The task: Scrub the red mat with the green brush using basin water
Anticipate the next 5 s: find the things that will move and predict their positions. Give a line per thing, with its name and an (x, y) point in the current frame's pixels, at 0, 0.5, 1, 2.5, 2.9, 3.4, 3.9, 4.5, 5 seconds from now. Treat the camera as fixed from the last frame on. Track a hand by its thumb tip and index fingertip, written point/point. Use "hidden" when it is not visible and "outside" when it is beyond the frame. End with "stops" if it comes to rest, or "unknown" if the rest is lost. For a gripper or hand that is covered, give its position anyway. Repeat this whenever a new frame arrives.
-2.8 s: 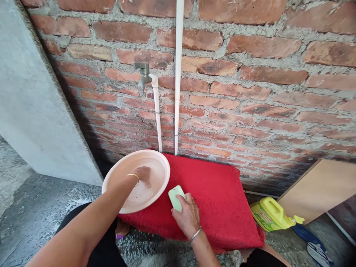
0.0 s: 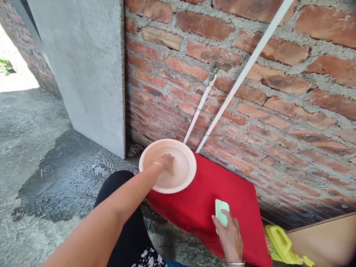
green scrub brush: (222, 214) (228, 222) (209, 203) (201, 189) (233, 204) (228, 205) (218, 205) (225, 211) (217, 181)
right hand: (213, 214)/(219, 209) (221, 224)/(225, 217) (209, 211)/(208, 202) (197, 191)/(200, 184) (224, 201)/(229, 198) (221, 204)/(225, 200) (211, 207)/(214, 201) (232, 204)/(234, 201) (215, 183)/(217, 178)

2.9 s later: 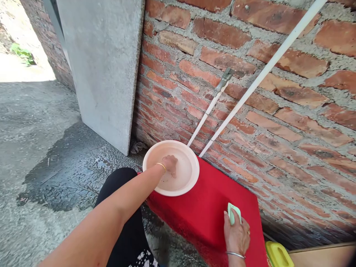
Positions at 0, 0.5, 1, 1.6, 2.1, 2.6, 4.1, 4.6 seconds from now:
green scrub brush: (234, 215) (229, 215) (219, 214) (226, 221) (219, 189) hidden (233, 217) (199, 189)
right hand: (225, 211)/(230, 208) (222, 213)/(226, 209) (211, 216)/(214, 210) (233, 214)/(235, 212) (216, 190)/(219, 185) unknown

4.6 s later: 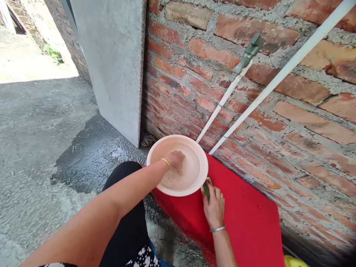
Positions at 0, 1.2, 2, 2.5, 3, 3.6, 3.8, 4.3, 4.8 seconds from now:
green scrub brush: (206, 190) (251, 237) (224, 178) (242, 229) (229, 188) (215, 215) (242, 213) (203, 201) (234, 176)
right hand: (207, 192)/(209, 183) (248, 236)/(252, 225) (224, 180)/(227, 174) (239, 229)/(244, 218) (229, 190)/(232, 185) (216, 221)/(218, 209) (238, 216)/(244, 209) (203, 208)/(202, 197) (232, 178)/(236, 173)

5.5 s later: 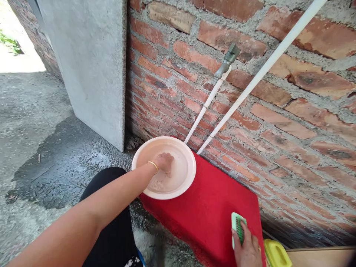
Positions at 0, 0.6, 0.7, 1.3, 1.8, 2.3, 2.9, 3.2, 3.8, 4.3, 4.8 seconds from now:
green scrub brush: (239, 230) (211, 193) (228, 204) (201, 218) (236, 241) (249, 237) (222, 223) (251, 243) (243, 233) (246, 253) (196, 210)
right hand: (233, 230)/(241, 221) (210, 198)/(213, 191) (225, 206)/(230, 200) (200, 225)/(203, 213) (231, 241)/(237, 233) (244, 235)/(250, 230) (220, 229)/(225, 220) (247, 243)/(255, 238) (241, 235)/(246, 229) (241, 252)/(248, 243) (195, 217)/(197, 206)

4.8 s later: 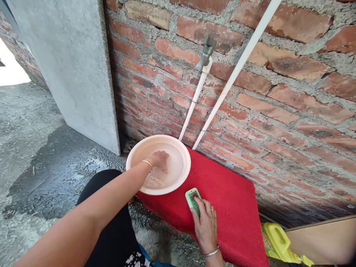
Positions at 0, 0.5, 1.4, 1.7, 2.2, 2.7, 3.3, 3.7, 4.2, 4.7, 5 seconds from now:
green scrub brush: (194, 202) (193, 209) (188, 192) (210, 171) (237, 204) (230, 191) (193, 167) (245, 183) (238, 219) (194, 191) (216, 197)
right hand: (194, 209)/(195, 199) (192, 215)/(194, 204) (187, 198)/(187, 188) (209, 174)/(211, 169) (235, 206)/(240, 200) (228, 193)/(231, 188) (195, 171)/(195, 165) (244, 184)/(248, 181) (234, 222)/(240, 213) (194, 199)/(194, 190) (213, 201)/(217, 193)

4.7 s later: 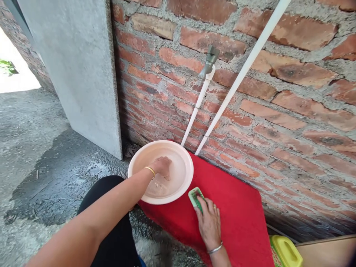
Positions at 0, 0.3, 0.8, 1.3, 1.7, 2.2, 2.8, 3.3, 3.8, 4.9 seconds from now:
green scrub brush: (197, 200) (220, 207) (210, 227) (195, 184) (201, 164) (253, 194) (266, 241) (257, 252) (245, 202) (202, 217)
right hand: (197, 208)/(197, 198) (217, 211)/(221, 203) (207, 236)/(210, 223) (193, 189)/(193, 182) (200, 167)/(202, 161) (252, 194)/(257, 192) (262, 243)/(270, 235) (251, 251)/(257, 239) (242, 202)/(248, 200) (198, 222)/(202, 212)

